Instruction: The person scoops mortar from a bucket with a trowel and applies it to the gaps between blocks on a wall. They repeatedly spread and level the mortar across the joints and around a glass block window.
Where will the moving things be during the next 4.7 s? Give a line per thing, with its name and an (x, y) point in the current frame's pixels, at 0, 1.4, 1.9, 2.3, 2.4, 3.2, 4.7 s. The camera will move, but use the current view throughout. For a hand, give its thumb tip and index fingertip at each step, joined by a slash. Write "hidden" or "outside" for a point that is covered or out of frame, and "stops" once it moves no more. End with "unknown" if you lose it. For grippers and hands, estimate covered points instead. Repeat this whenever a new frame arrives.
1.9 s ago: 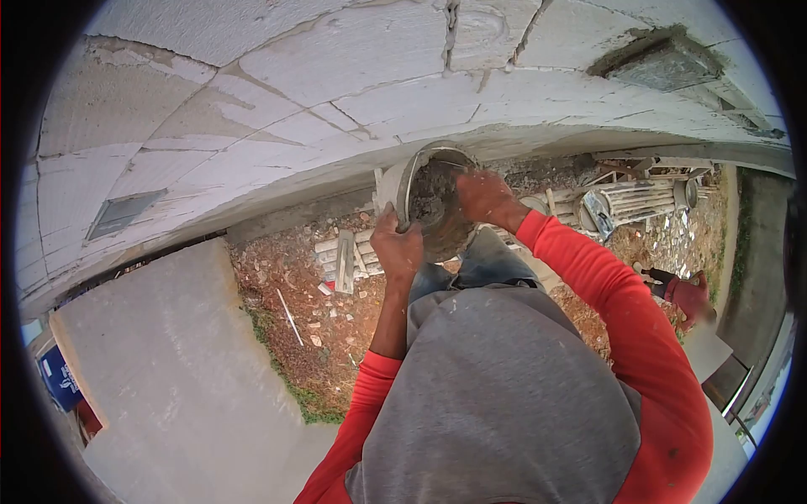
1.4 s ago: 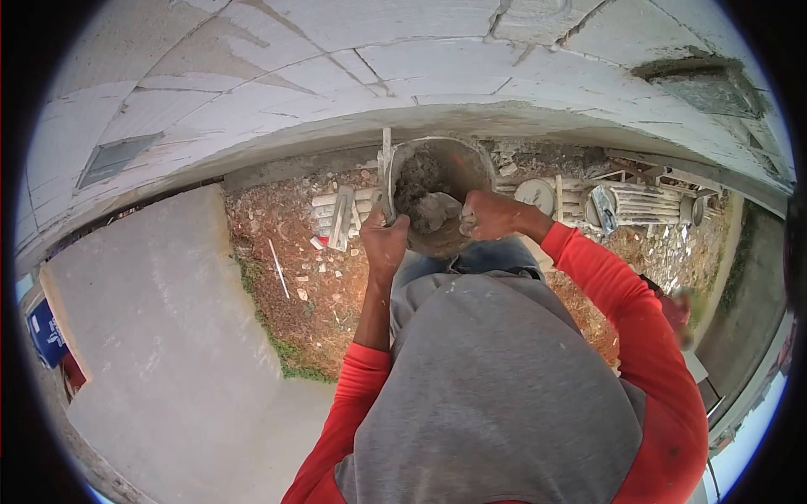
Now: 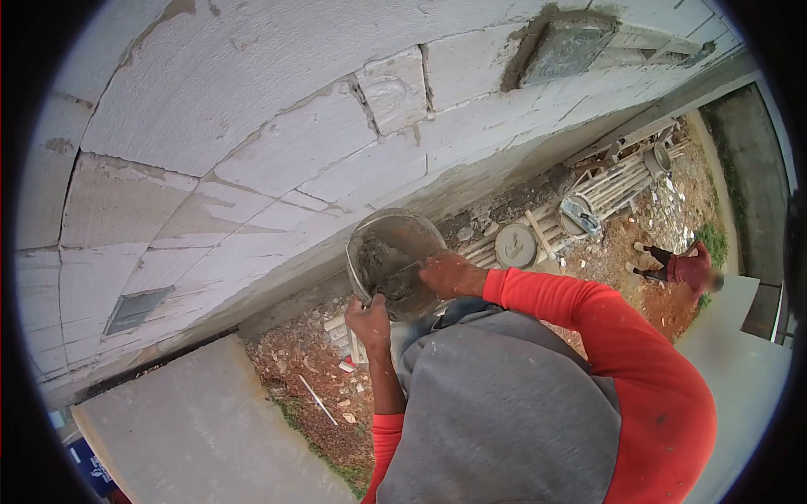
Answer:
mortar-stained bucket: (396, 262) (408, 253) (433, 244) (395, 244) (380, 257) (332, 322) (289, 365)
trowel with wooden handle: (411, 272) (435, 271) (439, 264) (408, 252) (414, 260) (332, 294) (233, 346)
left hand: (378, 299)/(373, 288) (383, 282)/(375, 274) (399, 266)/(388, 253) (373, 279)/(362, 271) (362, 286)/(348, 277) (334, 349)/(310, 341) (310, 388)/(307, 385)
right hand: (436, 285)/(435, 279) (457, 289)/(454, 282) (437, 272)/(442, 275) (423, 283)/(434, 278) (426, 282)/(435, 265) (360, 303)/(361, 285) (235, 349)/(243, 334)

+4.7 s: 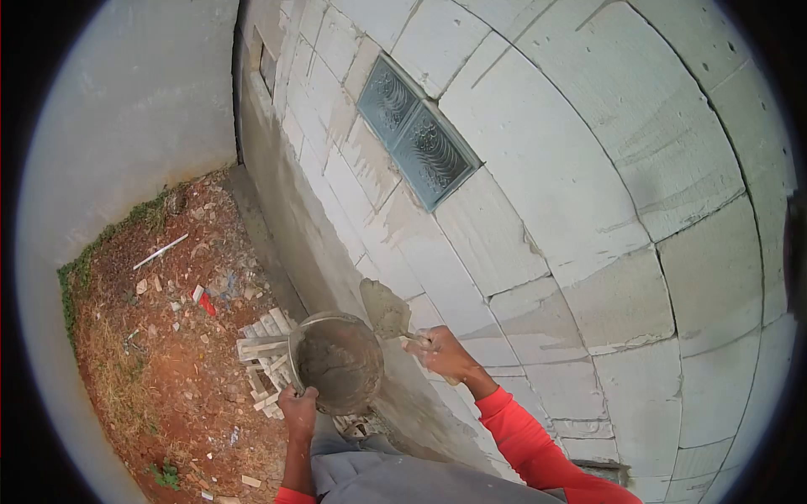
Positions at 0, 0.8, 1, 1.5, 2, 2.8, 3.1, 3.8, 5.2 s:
mortar-stained bucket: (335, 363) (257, 367) (256, 371) (288, 363) (287, 360) (254, 372) (258, 369) (271, 361) (276, 333)
trowel with wooden handle: (400, 330) outside (353, 188) (651, 29) hidden outside outside hidden hidden
left hand: (313, 392)/(312, 386) (241, 396)/(239, 396) (239, 400)/(236, 400) (263, 383)/(254, 383) (264, 381)/(254, 382) (238, 388)/(237, 391) (239, 389)/(237, 393) (251, 381)/(250, 383) (255, 358)/(251, 353)
right hand: (406, 340)/(423, 350) outside (365, 196)/(364, 180) (659, 26)/(658, 48) unknown

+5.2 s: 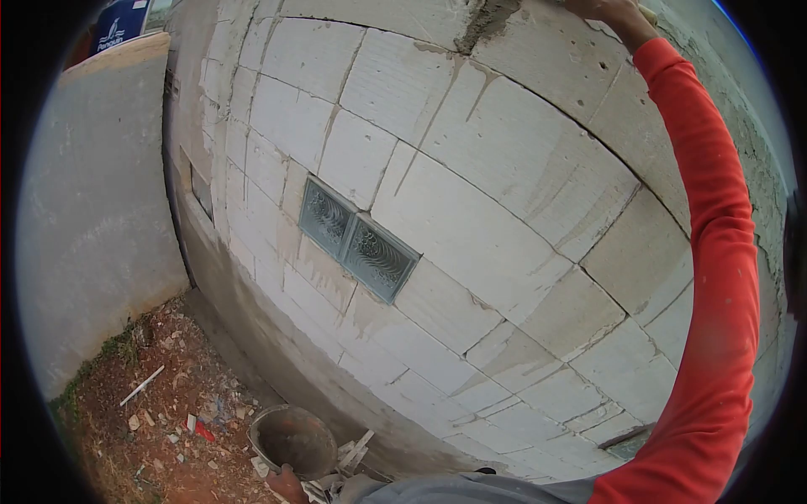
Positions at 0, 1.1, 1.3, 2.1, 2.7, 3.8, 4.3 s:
mortar-stained bucket: (294, 442) (297, 467) (296, 467) (328, 446) (356, 416) (361, 413) (335, 417)
trowel with wooden handle: (593, 4) (515, 60) (553, 9) (378, 355) (378, 401) (368, 436) (385, 359)
left hand: (284, 469)/(278, 466) (290, 492)/(282, 495) (292, 491)/(286, 494) (315, 466)/(310, 464) (340, 435)/(319, 411) (349, 444)/(330, 425) (321, 445)/(317, 439)
right hand: outside (533, 64)/(536, 52) (550, 3)/(569, 7) (392, 355)/(425, 350) (392, 412)/(393, 407) (382, 447)/(388, 447) (394, 369)/(408, 370)

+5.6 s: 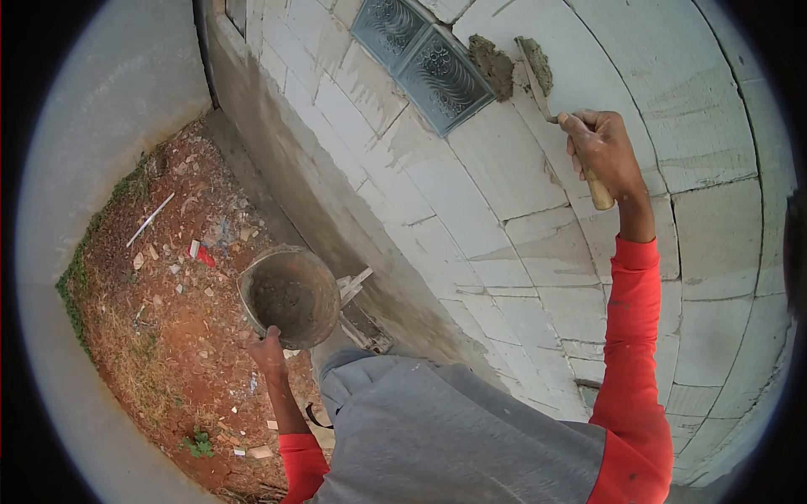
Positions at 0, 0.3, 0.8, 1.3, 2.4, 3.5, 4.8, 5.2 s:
mortar-stained bucket: (290, 297) (290, 314) (274, 322) (278, 300) (280, 329) (279, 336) (292, 310) (356, 270)
trowel with wooden handle: (557, 118) (512, 124) (556, 65) (503, 102) (513, 93) (495, 32) (441, 190) (368, 269)
left hand: (275, 329)/(274, 322) (274, 343)/(274, 338) (262, 350)/(260, 343) (264, 332)/(263, 326) (266, 355)/(264, 351) (269, 364)/(267, 360) (278, 338)/(277, 336) (334, 294)/(334, 289)
right hand: (563, 123)/(565, 141) (534, 127)/(538, 147) (562, 63)/(556, 85) (508, 103)/(512, 126) (527, 92)/(534, 113) (525, 37)/(521, 25) (475, 219)/(476, 204) (383, 288)/(385, 284)

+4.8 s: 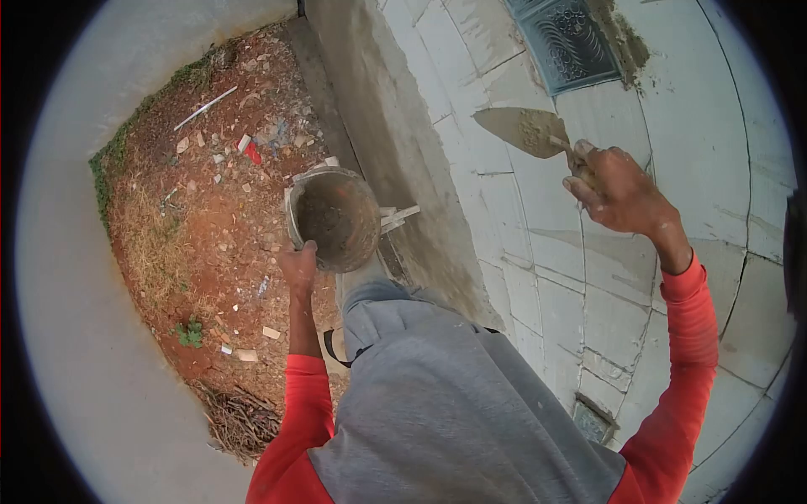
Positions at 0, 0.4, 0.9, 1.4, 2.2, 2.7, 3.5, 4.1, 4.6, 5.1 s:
mortar-stained bucket: (334, 219) (424, 195) (415, 214) (302, 250) (326, 206) (305, 262) (298, 258) (295, 236) (303, 241) (302, 243)
trowel with wooden handle: (552, 141) (434, 200) (511, 186) (611, 13) outside outside hidden outside outside outside
left hand: (309, 245)/(308, 243) (392, 213)/(393, 208) (379, 240)/(383, 230) (284, 282)/(285, 275) (302, 239)/(304, 234) (292, 292)/(289, 285) (287, 289)/(284, 283) (278, 267)/(277, 262) (283, 269)/(281, 263) (286, 272)/(285, 268)
right hand: (579, 184)/(583, 170) (443, 225)/(446, 222) (516, 206)/(523, 216) (660, 49)/(636, 74) unknown

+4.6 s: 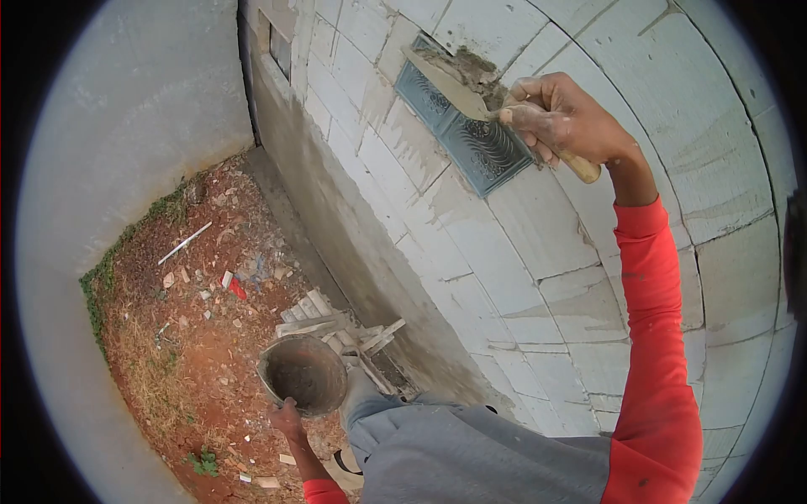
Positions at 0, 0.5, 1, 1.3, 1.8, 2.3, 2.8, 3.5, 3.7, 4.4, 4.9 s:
mortar-stained bucket: (304, 375) (303, 378) (357, 340) (410, 329) (367, 343) (283, 392) (302, 357) (292, 390) (290, 375) (282, 386) (288, 376)
trowel with wooden handle: (492, 113) (486, 73) (394, 318) (407, 351) (441, 274) (465, 93) (456, 211) (492, 129) (473, 140) (482, 64) (454, 24)
left hand: (291, 402)/(288, 397) (294, 404)/(293, 401) (335, 361)/(336, 358) (384, 350)/(386, 345) (351, 373)/(349, 363) (277, 427)/(272, 421) (290, 390)/(288, 384) (282, 417)/(278, 413) (278, 403)/(272, 398) (278, 416)/(274, 413) (285, 405)/(282, 401)
right hand: (508, 118)/(518, 133) (495, 76)/(493, 96) (415, 337)/(413, 330) (421, 356)/(424, 351) (447, 294)/(458, 292) (475, 93)/(466, 101) (456, 226)/(455, 236) (493, 138)/(502, 154) (486, 148)/(496, 155) (493, 57)/(495, 74) (464, 22)/(467, 19)

